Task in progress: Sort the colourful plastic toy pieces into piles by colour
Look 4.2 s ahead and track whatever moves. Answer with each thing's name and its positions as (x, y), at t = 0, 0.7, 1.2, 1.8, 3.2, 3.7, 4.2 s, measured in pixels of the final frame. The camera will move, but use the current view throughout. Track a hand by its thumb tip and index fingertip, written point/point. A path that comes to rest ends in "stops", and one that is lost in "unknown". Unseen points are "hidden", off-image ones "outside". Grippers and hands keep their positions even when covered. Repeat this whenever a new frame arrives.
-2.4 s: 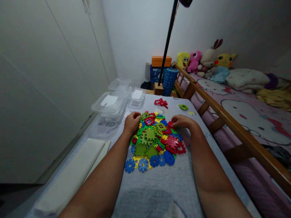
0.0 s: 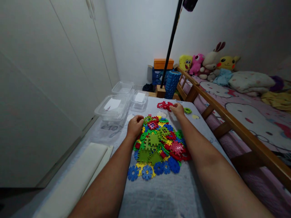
red open frame piece: (153, 124) (153, 124) (154, 124) (165, 114) (172, 105) (170, 107) (170, 107)
right hand: (170, 107)/(172, 106) (169, 110)/(169, 107) (158, 124)/(154, 119) (168, 117)/(167, 114) (174, 108)/(176, 109) (172, 110)/(171, 109) (154, 115)/(150, 112)

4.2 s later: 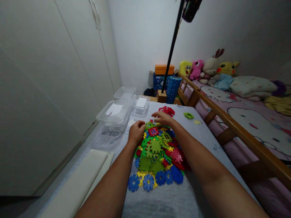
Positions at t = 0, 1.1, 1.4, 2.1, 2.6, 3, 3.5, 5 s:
small red cube piece: (151, 121) (164, 113) (162, 114) stops
lime green open frame piece: (149, 125) (149, 125) (149, 125) (148, 125) (177, 113) (193, 117) stops
right hand: (156, 120)/(152, 117) (165, 115)/(164, 113) (165, 116)/(161, 115) (151, 125)/(149, 123) (179, 115)/(180, 114) (198, 120)/(198, 118) (194, 120)/(193, 118) (162, 128)/(159, 126)

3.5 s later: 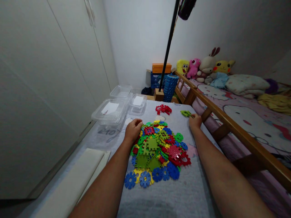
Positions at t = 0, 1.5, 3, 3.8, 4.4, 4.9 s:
lime green toothed piece: hidden (158, 125) (189, 114) stops
right hand: (191, 118)/(190, 115) (159, 126)/(156, 124) (189, 119)/(188, 117) (180, 117)/(179, 115) (163, 125)/(159, 123) (161, 126)/(158, 126)

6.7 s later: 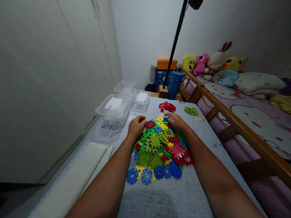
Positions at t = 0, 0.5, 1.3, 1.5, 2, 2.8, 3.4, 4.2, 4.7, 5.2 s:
red square frame piece: (150, 125) (150, 125) (150, 125) (155, 116) (171, 110) (171, 108) (171, 108) (171, 108) (171, 108) hidden
small flat red piece: hidden hidden hidden hidden (169, 126) (169, 126) (169, 126) (177, 113) (174, 111) hidden
right hand: (168, 120)/(163, 116) (164, 126)/(156, 126) (154, 126)/(151, 127) (159, 118)/(157, 118) (172, 111)/(175, 112) (170, 116)/(169, 113) (174, 128)/(172, 128) (181, 116)/(178, 115) (178, 117)/(174, 114) (164, 124)/(158, 120)

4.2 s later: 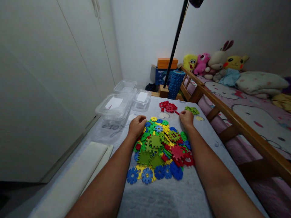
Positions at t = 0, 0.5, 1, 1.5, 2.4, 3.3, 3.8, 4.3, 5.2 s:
lime green lattice piece: hidden hidden hidden (162, 132) (175, 112) (196, 114) stops
lime green solid square piece: (156, 140) (156, 140) (156, 140) (156, 140) (156, 140) (156, 140) (156, 140) (156, 141) (172, 109)
right hand: (181, 115)/(179, 114) (179, 116)/(175, 114) (165, 123)/(159, 120) (162, 127)/(157, 127) (178, 114)/(180, 112) (199, 117)/(199, 115) (181, 114)/(181, 114) (159, 141)/(157, 137) (174, 111)/(177, 112)

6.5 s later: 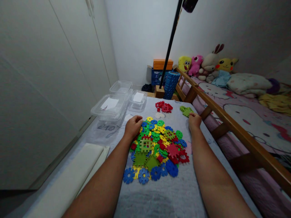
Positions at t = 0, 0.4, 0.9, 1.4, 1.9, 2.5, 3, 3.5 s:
lime green window square piece: (169, 135) (169, 135) (169, 135) (169, 135) (170, 125) (190, 113) (188, 113) (187, 112)
right hand: (189, 117)/(187, 114) (187, 117)/(185, 114) (179, 115)/(177, 115) (169, 134)/(166, 131) (171, 123)/(174, 122) (192, 116)/(196, 115) (191, 117)/(190, 115) (185, 115)/(184, 112)

